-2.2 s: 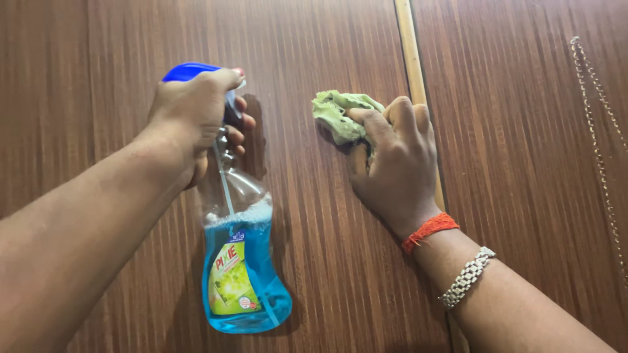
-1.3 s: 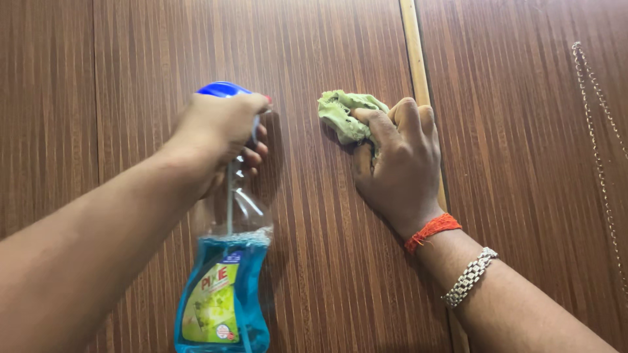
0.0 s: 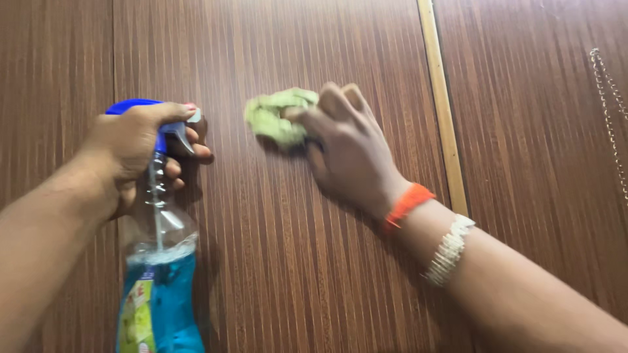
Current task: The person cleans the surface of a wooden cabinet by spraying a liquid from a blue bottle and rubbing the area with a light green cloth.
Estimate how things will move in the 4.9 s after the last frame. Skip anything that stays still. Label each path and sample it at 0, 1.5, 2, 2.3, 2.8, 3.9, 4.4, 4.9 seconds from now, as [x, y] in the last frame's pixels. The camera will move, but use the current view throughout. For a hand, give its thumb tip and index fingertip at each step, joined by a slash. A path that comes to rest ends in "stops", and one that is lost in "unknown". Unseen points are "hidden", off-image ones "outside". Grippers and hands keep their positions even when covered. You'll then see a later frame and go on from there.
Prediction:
spray bottle with blue liquid: [159, 240] [150, 258] [136, 262] [138, 264] [131, 267] [147, 261] [148, 262] [166, 274]
light green cloth: [281, 116] [286, 80] [398, 93] [325, 119] [366, 108] [400, 111] [393, 163] [325, 175]
left hand: [186, 109]/[191, 123] [183, 134]/[185, 158] [165, 140]/[171, 154] [161, 141]/[166, 148] [154, 141]/[161, 150] [170, 137]/[174, 153] [170, 140]/[179, 152] [189, 143]/[194, 157]
right hand: [322, 126]/[308, 113] [318, 103]/[301, 81] [413, 112]/[402, 97] [359, 137]/[348, 120] [397, 126]/[382, 112] [422, 126]/[408, 116] [413, 183]/[397, 169] [357, 182]/[342, 168]

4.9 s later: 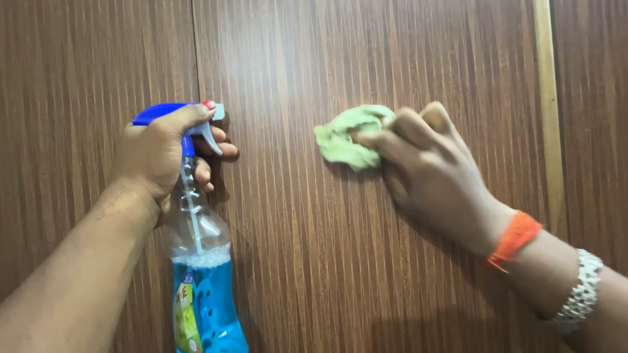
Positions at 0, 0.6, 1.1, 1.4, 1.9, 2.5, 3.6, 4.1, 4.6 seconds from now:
light green cloth: [353, 136] [339, 118] [359, 28] [308, 159] [268, 78] [247, 114] [310, 152] [304, 186] [337, 171]
left hand: [207, 107]/[215, 120] [207, 111]/[218, 125] [208, 109]/[219, 126] [207, 111]/[216, 128] [209, 109]/[219, 124] [201, 105]/[214, 121] stops
right hand: [389, 144]/[372, 129] [375, 133]/[358, 120] [384, 57]/[368, 31] [334, 168]/[325, 156] [303, 105]/[285, 91] [297, 129]/[274, 113] [342, 159]/[321, 150] [334, 189]/[319, 178] [357, 174]/[349, 165]

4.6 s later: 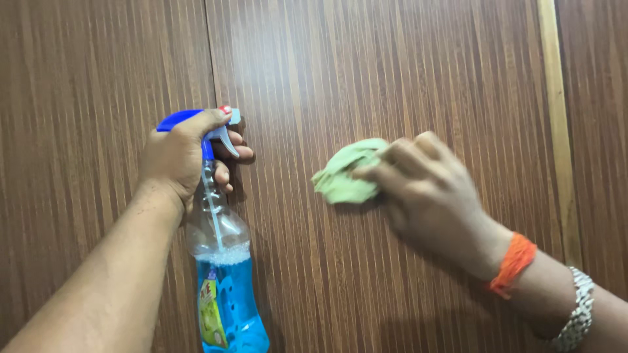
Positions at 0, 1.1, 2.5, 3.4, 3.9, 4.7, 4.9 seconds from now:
spray bottle with blue liquid: [221, 239] [219, 240] [224, 237] [235, 222] [229, 225] [206, 235] [208, 236]
light green cloth: [350, 173] [386, 180] [433, 79] [443, 40] [426, 121] [446, 77] [452, 50]
left hand: [223, 113]/[233, 124] [222, 117]/[232, 128] [241, 117]/[249, 132] [246, 103]/[253, 121] [238, 106]/[246, 122] [214, 117]/[226, 129] [212, 118]/[223, 129]
right hand: [369, 175]/[362, 168] [378, 209]/[387, 179] [439, 104]/[432, 83] [468, 51]/[449, 41] [432, 133]/[428, 112] [454, 90]/[449, 75] [475, 59]/[460, 55]

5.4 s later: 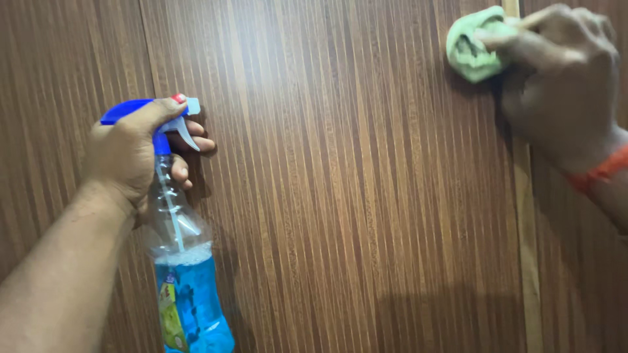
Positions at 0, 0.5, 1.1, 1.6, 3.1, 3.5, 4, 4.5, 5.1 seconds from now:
spray bottle with blue liquid: [181, 233] [181, 239] [183, 238] [183, 239] [189, 248] [190, 248] [193, 251] [190, 246] [183, 251]
light green cloth: [479, 45] [431, 109] [394, 98] [441, 69] [389, 68] [443, 69] [340, 104] [402, 44] [442, 40]
left hand: [176, 100]/[192, 114] [175, 106]/[191, 119] [173, 104]/[188, 114] [173, 102]/[189, 112] [183, 110]/[199, 121] [182, 111]/[200, 121] [190, 119]/[207, 132] [189, 115]/[205, 129] [179, 120]/[196, 134]
right hand: [505, 62]/[487, 54] [437, 122]/[441, 98] [416, 107]/[407, 93] [466, 80]/[448, 69] [405, 81]/[399, 63] [464, 89]/[448, 76] [369, 113]/[353, 98] [439, 74]/[422, 47] [466, 66]/[454, 38]

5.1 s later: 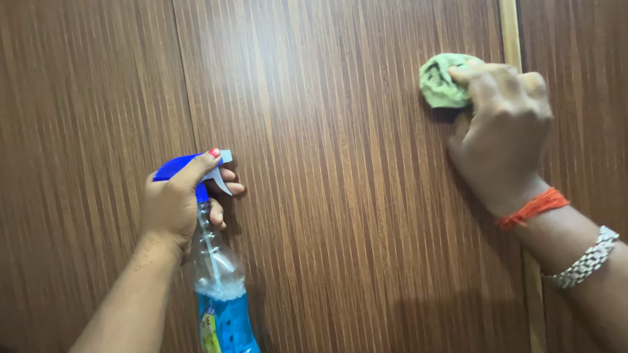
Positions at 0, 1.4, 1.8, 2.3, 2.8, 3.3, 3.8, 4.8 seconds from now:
light green cloth: [447, 80] [422, 93] [453, 132] [391, 128] [426, 86] [398, 174] [377, 136] [371, 204]
right hand: [470, 103]/[459, 79] [448, 116]/[435, 97] [472, 139]/[460, 127] [418, 142]/[409, 122] [442, 107]/[434, 89] [405, 186]/[402, 166] [397, 151]/[389, 132] [390, 218]/[373, 195]

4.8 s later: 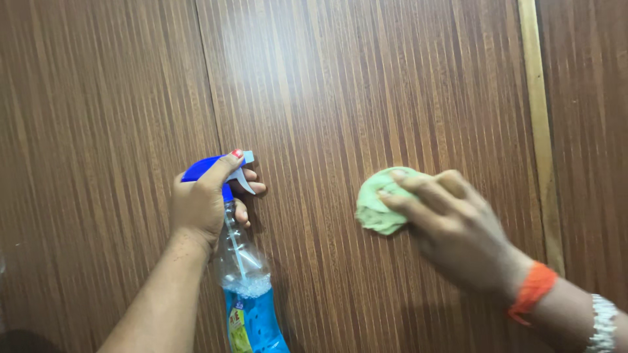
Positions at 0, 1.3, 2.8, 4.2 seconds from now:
spray bottle with blue liquid: [244, 267] [530, 323] [237, 223] [261, 234]
light green cloth: [388, 200] [369, 74] [461, 108] [343, 102]
left hand: [236, 154]/[245, 160] [500, 341]/[460, 301] [235, 118]/[241, 119] [260, 127]/[263, 132]
right hand: [405, 213]/[389, 191] [386, 102]/[375, 69] [479, 126]/[467, 103] [374, 121]/[361, 95]

